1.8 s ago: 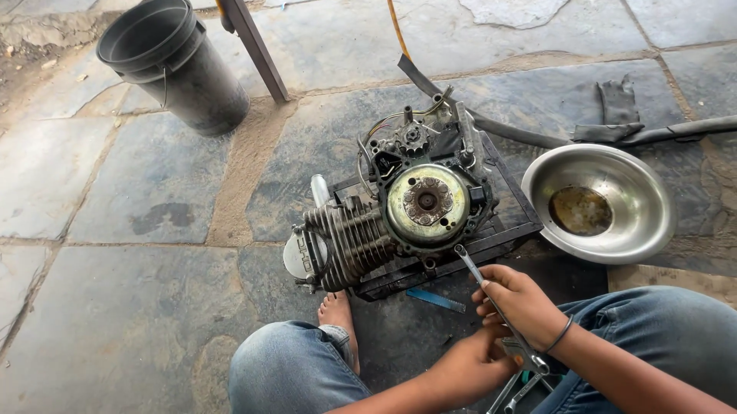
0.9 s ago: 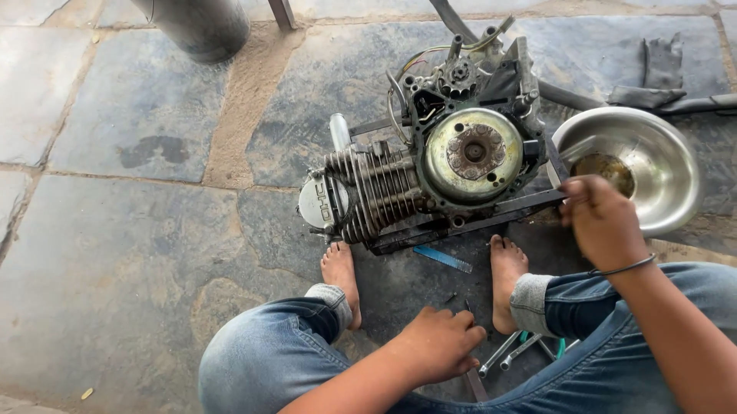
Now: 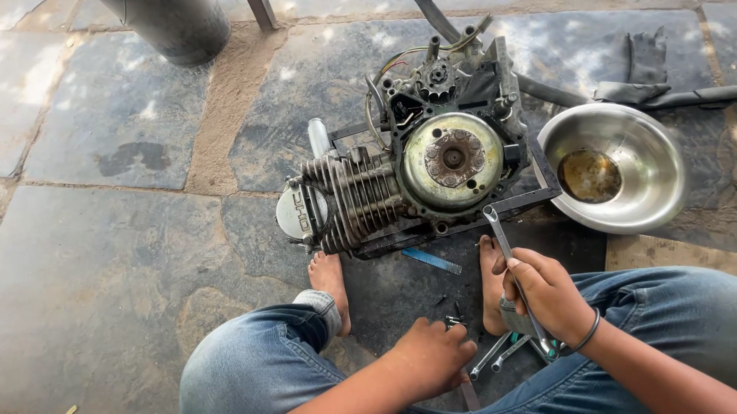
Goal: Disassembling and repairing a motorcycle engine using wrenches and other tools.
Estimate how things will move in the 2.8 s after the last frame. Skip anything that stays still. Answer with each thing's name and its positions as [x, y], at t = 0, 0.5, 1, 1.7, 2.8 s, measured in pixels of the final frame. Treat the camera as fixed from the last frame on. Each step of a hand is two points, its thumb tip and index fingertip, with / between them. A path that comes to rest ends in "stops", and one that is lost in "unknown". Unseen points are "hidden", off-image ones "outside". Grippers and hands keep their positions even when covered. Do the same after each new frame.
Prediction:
silver ring wrench: [518, 279] [522, 260] [570, 207] [473, 290] [558, 247]
left hand: [463, 385]/[464, 354] [463, 385]/[464, 353] [458, 375]/[458, 345] [453, 376]/[448, 352] [446, 380]/[442, 347]
right hand: [513, 262]/[498, 274] [515, 251]/[508, 247] [554, 201]/[550, 200] [471, 278]/[466, 267] [537, 222]/[528, 235]

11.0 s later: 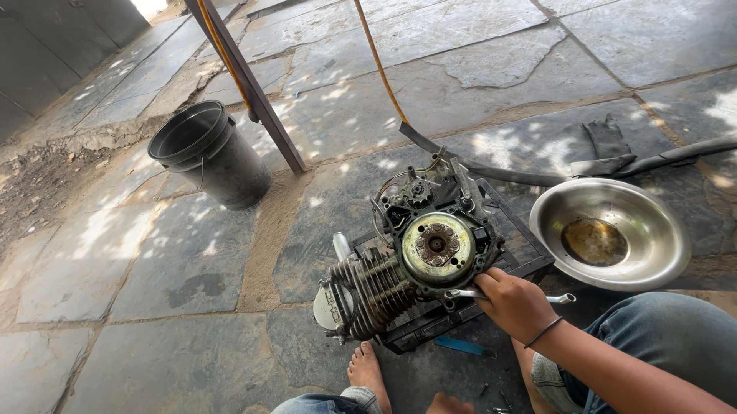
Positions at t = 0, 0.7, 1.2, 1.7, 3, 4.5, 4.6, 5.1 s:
silver ring wrench: [510, 297] [507, 299] [512, 299] [511, 297] [513, 295] [515, 282] [516, 280] [529, 253]
left hand: outside/[461, 409] outside outside outside outside outside stops
right hand: [476, 299]/[479, 285] [473, 299]/[479, 288] [475, 300]/[481, 288] [472, 298]/[480, 282] [476, 298]/[479, 283] [486, 286]/[477, 266] [485, 280]/[481, 261] [506, 251]/[509, 256]

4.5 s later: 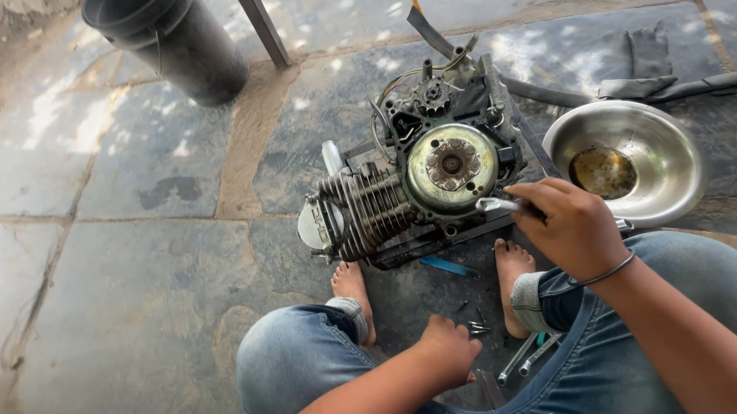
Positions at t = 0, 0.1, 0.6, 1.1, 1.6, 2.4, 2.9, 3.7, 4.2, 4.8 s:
silver ring wrench: [550, 214] [551, 211] [567, 182] [568, 188] [541, 221] [542, 217] [545, 221] [546, 219] [532, 223] [534, 222]
right hand: [513, 216]/[507, 192] [512, 208]/[511, 187] [541, 177]/[539, 184] [532, 185]/[537, 187] [509, 218]/[511, 199] [510, 213]/[512, 195] [514, 216]/[515, 198] [514, 216]/[514, 196] [492, 227]/[492, 211] [494, 223]/[493, 209]

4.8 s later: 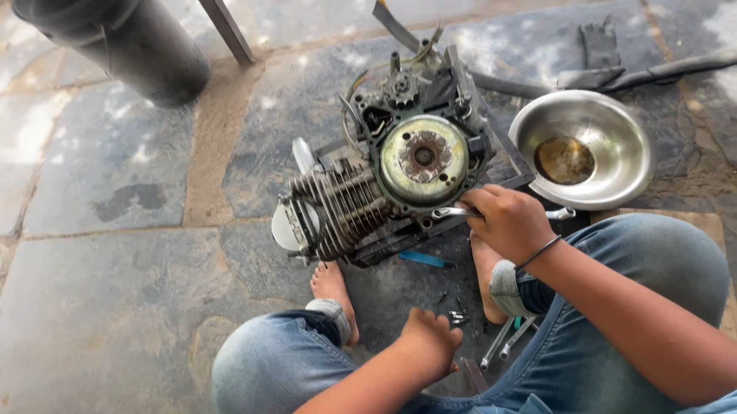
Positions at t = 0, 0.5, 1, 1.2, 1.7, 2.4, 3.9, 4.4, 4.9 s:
silver ring wrench: [503, 213] [497, 214] [490, 211] [494, 215] [498, 215] [520, 217] [529, 261] [509, 268] [509, 262]
long black bolt: hidden hidden hidden hidden hidden hidden [479, 291] [462, 294] [464, 293]
left hand: [456, 373]/[450, 340] [461, 373]/[453, 339] [440, 307]/[431, 304] [431, 287]/[421, 284] [437, 335]/[436, 324] [447, 379]/[449, 341] [446, 314]/[430, 289] [451, 318]/[441, 294] [447, 317]/[441, 294]
right hand: [466, 216]/[464, 203] [465, 220]/[466, 203] [460, 213]/[461, 198] [464, 216]/[462, 195] [461, 224]/[465, 203] [479, 210]/[490, 198] [497, 268]/[502, 276] [480, 276]/[487, 283] [481, 272]/[484, 277]

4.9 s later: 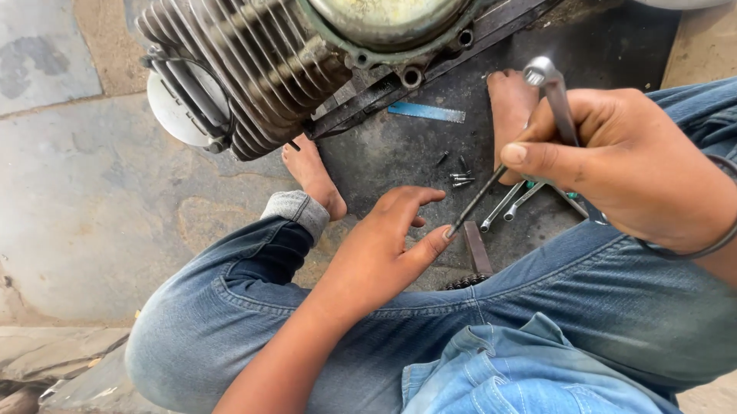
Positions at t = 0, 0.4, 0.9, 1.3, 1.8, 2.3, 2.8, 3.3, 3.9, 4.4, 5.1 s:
silver ring wrench: [569, 138] [561, 153] [570, 146] [574, 148] [524, 196] [521, 189] [516, 194] [663, 97] [687, 108] [698, 125] [583, 45]
long black bolt: [477, 199] [470, 203] [481, 194] [487, 219] [471, 251] [472, 249] [470, 251] [549, 179] [573, 193] [576, 99] [488, 20]
left hand: [448, 236]/[441, 194] [447, 232]/[439, 192] [451, 233]/[441, 193] [449, 232]/[442, 191] [463, 251]/[449, 198] [460, 250]/[452, 200] [461, 257]/[450, 207] [445, 256]/[450, 244] [473, 267]/[468, 250] [446, 270]/[442, 239] [434, 288]/[432, 253]
right hand: [509, 161]/[514, 167] [506, 172]/[510, 175] [508, 172]/[516, 166] [503, 180]/[521, 180] [471, 236]/[485, 219] [471, 235]/[483, 215] [474, 238]/[484, 216] [577, 137]/[592, 119] [590, 153]/[605, 140] [581, 123]/[610, 71] [497, 64]/[483, 23]

